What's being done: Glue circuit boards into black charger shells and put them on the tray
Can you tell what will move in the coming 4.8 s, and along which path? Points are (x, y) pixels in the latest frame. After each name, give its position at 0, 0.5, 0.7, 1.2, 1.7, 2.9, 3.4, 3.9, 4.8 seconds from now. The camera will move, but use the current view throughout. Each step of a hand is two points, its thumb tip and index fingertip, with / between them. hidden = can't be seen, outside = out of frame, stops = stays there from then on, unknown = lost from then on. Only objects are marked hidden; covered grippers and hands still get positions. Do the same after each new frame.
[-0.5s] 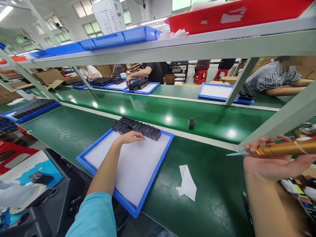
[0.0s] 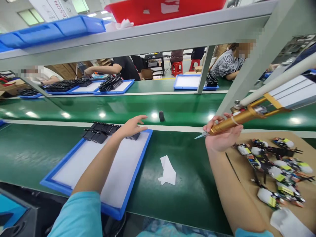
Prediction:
white tissue: (168, 172) (168, 172) (168, 172) (160, 165) (152, 158) (153, 155) stops
black charger shell: (161, 117) (163, 117) (170, 130) (176, 173) (162, 153) (175, 153) stops
left hand: (147, 127)/(147, 118) (164, 116)/(163, 112) (170, 133)/(170, 128) (177, 167)/(175, 162) (150, 148)/(151, 141) (178, 155)/(177, 146) (180, 152)/(181, 149) (172, 158)/(175, 148) (178, 162)/(178, 149)
right hand: (244, 125)/(225, 114) (238, 124)/(223, 115) (237, 123)/(223, 115) (239, 122)/(224, 115) (239, 122)/(224, 115) (218, 123)/(219, 121) (216, 123)/(215, 121) stops

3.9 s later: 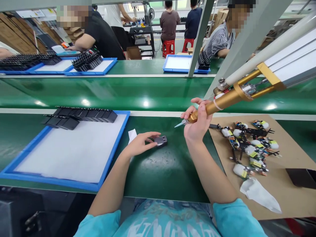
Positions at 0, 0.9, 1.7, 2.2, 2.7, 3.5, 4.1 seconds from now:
gold glue dispenser gun: (233, 97) (233, 97) (232, 99) (233, 98) (231, 101) (230, 102) (229, 107)
black charger shell: (160, 141) (161, 140) (153, 133) (155, 134) (158, 137) (157, 137) (166, 140)
left hand: (157, 143)/(160, 134) (163, 147)/(165, 134) (149, 130)/(160, 133) (152, 134)/(160, 133) (162, 140)/(160, 130) (162, 141)/(160, 130) (168, 145)/(166, 133)
right hand: (203, 104)/(202, 105) (202, 106)/(201, 105) (202, 106)/(201, 105) (202, 106)/(200, 105) (196, 112)/(195, 105) (200, 117)/(194, 107) (207, 124)/(193, 110)

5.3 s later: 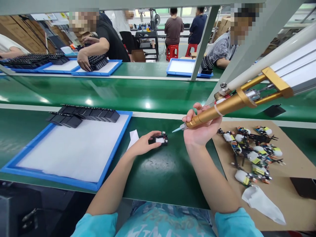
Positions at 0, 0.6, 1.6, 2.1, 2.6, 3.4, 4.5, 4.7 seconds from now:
white tissue: (133, 139) (133, 139) (133, 139) (133, 139) (133, 139) (143, 132) (141, 138) (154, 145)
black charger shell: (160, 139) (161, 140) (160, 144) (160, 144) (164, 145) stops
left hand: (161, 143)/(162, 133) (163, 142)/(165, 136) (160, 136)/(163, 130) (162, 138)/(163, 127) (140, 125)/(161, 123) (142, 126)/(141, 127) (146, 132)/(145, 133) (157, 143)/(159, 141)

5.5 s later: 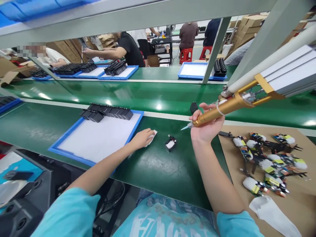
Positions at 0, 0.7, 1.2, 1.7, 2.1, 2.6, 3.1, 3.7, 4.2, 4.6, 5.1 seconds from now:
gold glue dispenser gun: (231, 105) (234, 102) (233, 103) (233, 103) (232, 103) (234, 103) (234, 103) (232, 105) (236, 102) stops
white tissue: (152, 136) (157, 112) (146, 124) stops
black charger shell: (170, 144) (170, 144) (170, 144) (170, 144) (172, 143) (175, 144) (143, 127) (143, 131) stops
black charger shell: (194, 108) (194, 108) (194, 108) (194, 108) (194, 108) (194, 108) (194, 108) (155, 100) (172, 138) (172, 138) (172, 141)
left hand: (152, 138)/(155, 137) (160, 120)/(162, 118) (166, 113)/(162, 110) (169, 122)/(173, 125) (177, 143)/(179, 138) (178, 147)/(179, 140) (152, 129)/(150, 118) (155, 106)/(154, 100) (175, 141)/(177, 134) (175, 141)/(177, 135) (174, 145)/(178, 138)
right hand: (221, 111)/(210, 109) (223, 109)/(212, 107) (224, 109)/(214, 107) (225, 109)/(216, 107) (225, 109)/(216, 106) (225, 109)/(215, 106) (224, 110)/(213, 107) (225, 110)/(215, 107) (226, 109)/(216, 107) (226, 109)/(215, 108) (225, 108)/(212, 108)

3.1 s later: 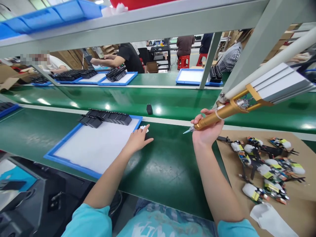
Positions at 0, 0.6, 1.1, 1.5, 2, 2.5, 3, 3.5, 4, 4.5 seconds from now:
black charger shell: (150, 109) (153, 105) (172, 144) (170, 142) (168, 143) (172, 142) (170, 146) (172, 145) (169, 145) (169, 141)
left hand: (151, 134)/(148, 123) (154, 111)/(153, 105) (173, 147)/(175, 139) (173, 147)/(175, 140) (172, 150)/(176, 143) (174, 151)/(179, 145) (174, 155)/(178, 149) (176, 155)/(181, 148) (175, 156)/(178, 145) (172, 150)/(175, 144)

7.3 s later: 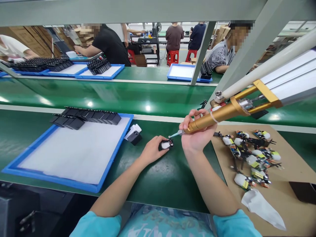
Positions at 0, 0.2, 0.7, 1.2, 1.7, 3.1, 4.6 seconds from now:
black charger shell: (165, 145) (167, 146) (165, 145) (168, 148) (168, 148) hidden (135, 139)
black charger shell: (203, 104) (203, 104) (203, 104) (203, 104) (203, 104) (164, 104) (165, 141)
left hand: (167, 149)/(167, 141) (167, 150)/(169, 142) (169, 147)/(169, 138) (170, 148)/(173, 144) (172, 150)/(173, 144) (166, 111)/(155, 100) (169, 145)/(165, 136)
right hand: (215, 117)/(200, 113) (215, 115)/(201, 112) (214, 114)/(202, 111) (215, 113)/(203, 111) (214, 113)/(203, 111) (218, 111)/(207, 110) (212, 116)/(200, 113)

